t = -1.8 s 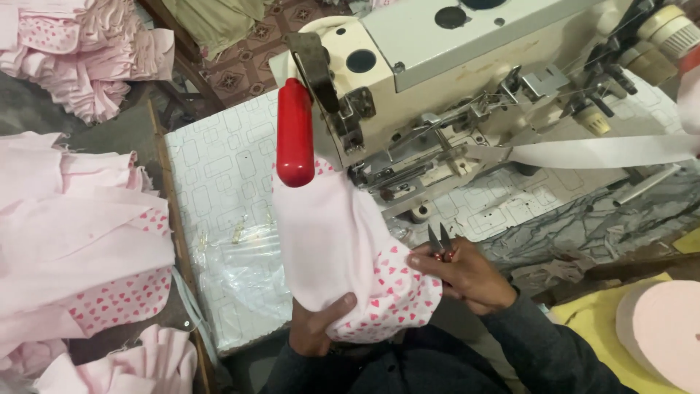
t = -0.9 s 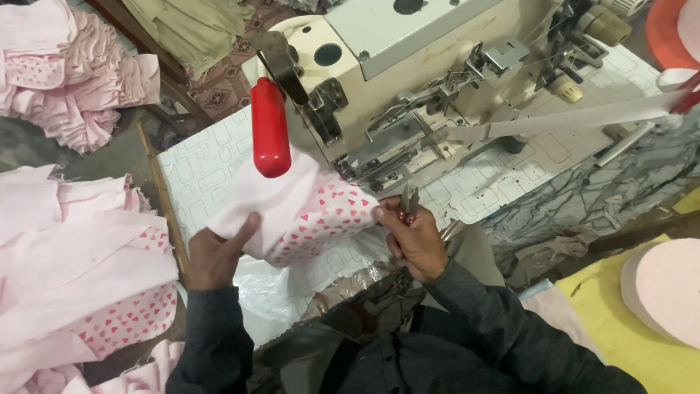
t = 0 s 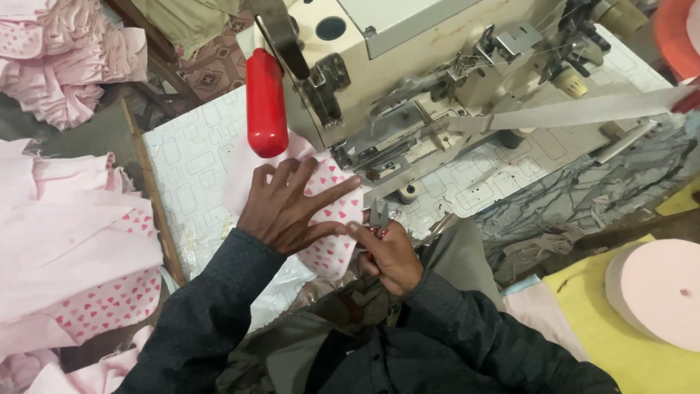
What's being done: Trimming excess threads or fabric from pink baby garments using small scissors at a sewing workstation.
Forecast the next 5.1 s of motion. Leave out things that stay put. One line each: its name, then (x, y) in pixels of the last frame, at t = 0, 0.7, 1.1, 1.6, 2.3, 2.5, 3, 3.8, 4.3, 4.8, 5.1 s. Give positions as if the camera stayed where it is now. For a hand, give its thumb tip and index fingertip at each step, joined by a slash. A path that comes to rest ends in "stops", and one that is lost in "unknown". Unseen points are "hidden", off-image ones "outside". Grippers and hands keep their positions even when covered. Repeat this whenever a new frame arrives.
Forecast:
red-handled thread snips: (380, 222) (403, 195) (387, 207) (329, 283) (336, 301) (311, 305) (312, 296) (407, 224) (410, 208) (392, 261) (359, 291)
pink heart-print baby garment: (312, 208) (302, 190) (308, 199) (244, 185) (232, 142) stops
pink heart-print baby garment: (71, 246) (71, 246) (71, 246) (71, 246) outside outside (223, 381) (310, 240) (320, 235) (312, 225) (309, 232)
left hand: (348, 229)/(355, 180) (348, 218)/(338, 193) (316, 191)/(323, 170) (280, 185)/(284, 165) (28, 257)/(26, 241) (76, 232)/(76, 229) (225, 297)/(230, 293) (338, 200)/(335, 184) (333, 189)/(325, 170) (329, 196)/(337, 180) (344, 220)/(353, 182)
right hand: (349, 222)/(353, 229) (364, 202)/(368, 197) (347, 210)/(353, 207) (311, 292)/(313, 308) (317, 316)/(316, 327) (293, 328)/(280, 333) (289, 346)/(306, 303) (374, 229)/(374, 232) (377, 213)/(375, 216) (391, 223)/(365, 232) (326, 265)/(327, 263)

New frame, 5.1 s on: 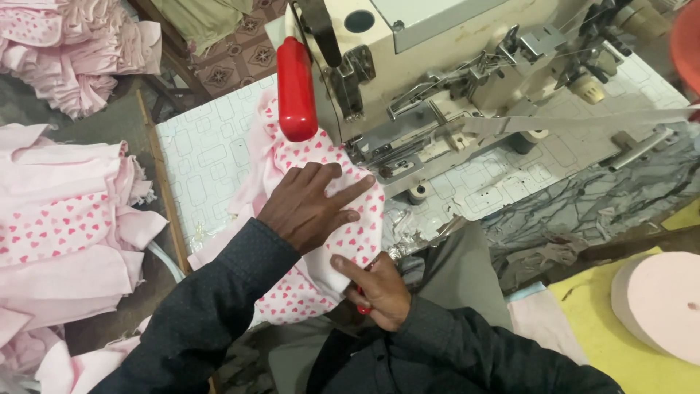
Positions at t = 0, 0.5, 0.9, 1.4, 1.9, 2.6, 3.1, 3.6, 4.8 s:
red-handled thread snips: (367, 287) (354, 290) (365, 260) (405, 220) (407, 211) (365, 280) (290, 312) (281, 297) (295, 290)
pink heart-print baby garment: (268, 118) (268, 118) (268, 118) (268, 118) (236, 149) (159, 271) (171, 278) (170, 280) (190, 282)
left hand: (355, 216)/(367, 178) (359, 224)/(373, 179) (352, 224)/(365, 172) (323, 205)/(323, 162) (253, 192)/(268, 161) (239, 298)/(234, 278) (253, 283)/(255, 289) (252, 289)/(255, 293) (276, 308)/(269, 289)
right hand: (336, 260)/(336, 258) (327, 260)/(338, 270) (338, 238)/(340, 244) (370, 213)/(371, 215) (371, 211)/(376, 201) (353, 294)/(338, 260) (282, 285)/(272, 300) (272, 269)/(262, 282) (286, 308)/(285, 286)

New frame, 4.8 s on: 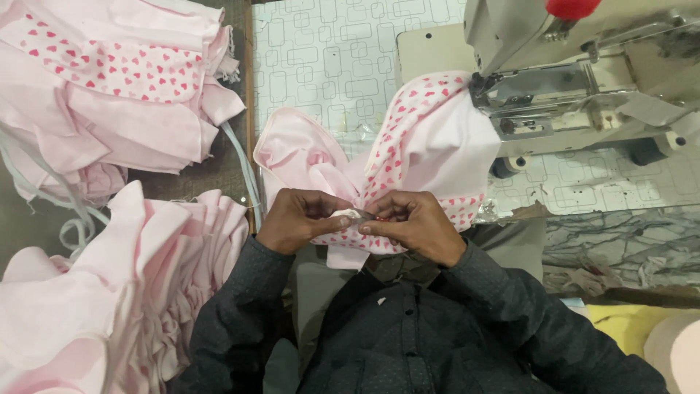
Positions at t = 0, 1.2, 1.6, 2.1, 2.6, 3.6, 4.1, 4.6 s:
red-handled thread snips: (377, 218) hidden hidden (269, 131) (377, 176) (528, 238) (503, 169) (509, 199)
pink heart-print baby garment: (308, 170) (310, 229) (306, 231) (324, 213) outside (43, 310) hidden hidden
pink heart-print baby garment: (429, 153) (429, 153) (429, 153) (429, 153) (429, 153) (402, 158) (404, 169) (415, 170)
left hand: (355, 228)/(351, 208) (338, 291)/(321, 279) (274, 223)/(268, 229) (265, 276)/(256, 234) outside (385, 244)/(413, 224) (308, 261)/(318, 263) (303, 267)/(322, 266)
right hand: (365, 231)/(367, 211) (259, 190)/(277, 173) (271, 178)/(270, 168) (268, 176)/(285, 182) outside (496, 227)/(482, 226) (464, 164)/(467, 156) (469, 198)/(476, 180)

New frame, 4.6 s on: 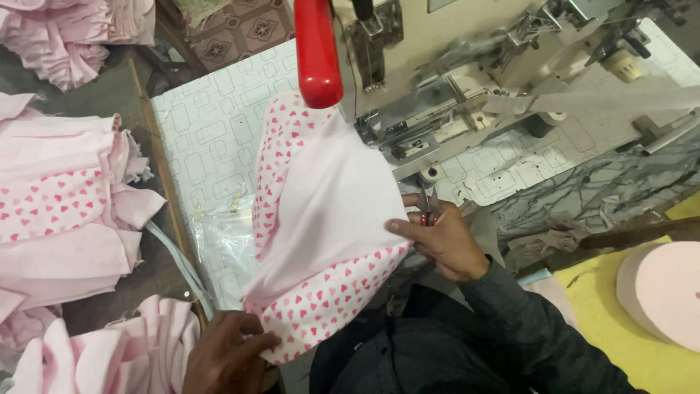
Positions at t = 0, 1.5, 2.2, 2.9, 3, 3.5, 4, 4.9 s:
red-handled thread snips: (427, 214) (391, 229) (435, 185) (423, 171) (436, 173) (425, 200) (416, 223) (445, 194)
pink heart-print baby garment: (323, 224) (309, 198) (335, 190) (330, 189) (328, 186) (341, 216) (324, 225) (367, 224)
left hand: (256, 348)/(274, 340) (274, 283)/(290, 270) (403, 251)/(409, 236) (373, 272)/(348, 283) (354, 260)/(326, 267) (391, 341)/(374, 337) (387, 333)/(380, 301) (376, 202)/(376, 174)
right hand: (392, 226)/(394, 206) (369, 208)/(376, 213) (394, 184)/(422, 185) (389, 166)/(417, 170) (398, 168)/(423, 171) (366, 247)/(354, 233) (392, 217)/(377, 217) (413, 198)/(406, 198)

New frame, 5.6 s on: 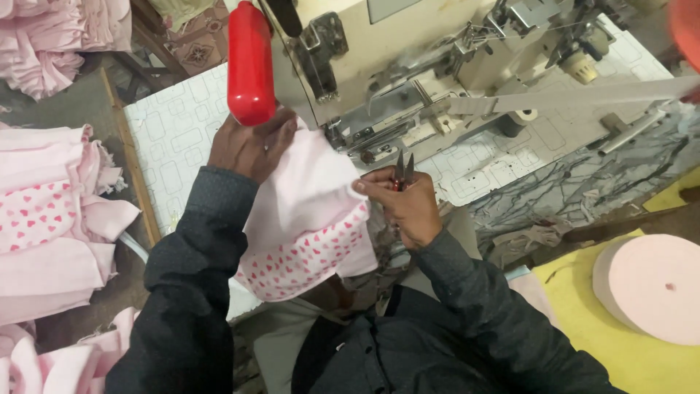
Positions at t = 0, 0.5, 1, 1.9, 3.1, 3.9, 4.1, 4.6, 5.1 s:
red-handled thread snips: (400, 180) (394, 202) (422, 202) (393, 185) (399, 187) (368, 219) (336, 256) (393, 262) (388, 264)
pink heart-print baby garment: (308, 213) (313, 207) (326, 221) (289, 166) (296, 172) (259, 136) (250, 141) (248, 153) (248, 153)
pink heart-print baby garment: (44, 217) (44, 217) (44, 217) (44, 217) (44, 217) (44, 217) (44, 217) (44, 217) outside
left hand: (289, 124)/(290, 114) (304, 237)/(309, 209) (330, 246)/(326, 231) (207, 162)/(152, 151) (332, 198)/(330, 169) (313, 156)/(285, 127) (245, 141)/(244, 130) (87, 275)/outside (44, 222)/(16, 188)
right hand: (355, 185)/(364, 179) (349, 204)/(367, 204) (390, 206)/(394, 212) (361, 182)/(364, 180) (364, 186)/(363, 188) (330, 217)/(329, 229) (306, 263)/(305, 274) (368, 269)/(361, 275) (362, 275)/(358, 283)

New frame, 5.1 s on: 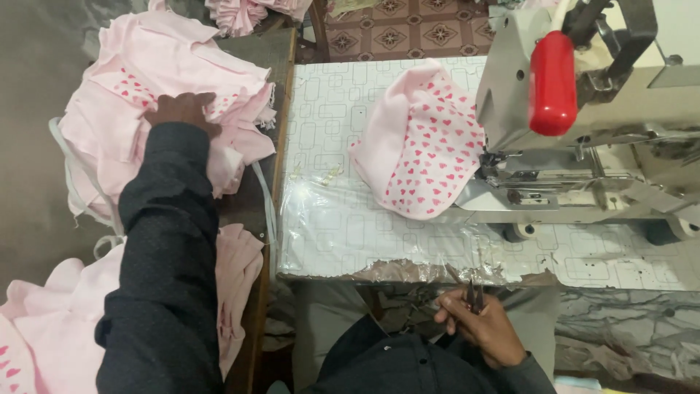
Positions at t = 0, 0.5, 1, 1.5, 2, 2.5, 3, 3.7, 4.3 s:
red-handled thread snips: (475, 300) (476, 300) (475, 300) (463, 298) (442, 309) (402, 311) (363, 323) (449, 312) (400, 270)
pink heart-print baby garment: (175, 104) (177, 92) (179, 86) (250, 146) (323, 240) (321, 249) (321, 249) (326, 247) (318, 253)
left hand: (218, 128)/(212, 95) (183, 101)/(181, 102) (180, 99)/(174, 99) (239, 171)/(261, 148) (342, 321)/(351, 270) (367, 323)/(362, 322) (369, 335)/(368, 332) (308, 263)/(289, 258) (268, 259)/(257, 265)
right hand: (446, 297)/(436, 302) (448, 297)/(436, 302) (448, 298)/(437, 303) (433, 299)/(425, 306) (420, 310)/(416, 302) (403, 316)/(391, 294) (376, 324)/(360, 314) (431, 312)/(437, 318) (385, 266)/(378, 262)

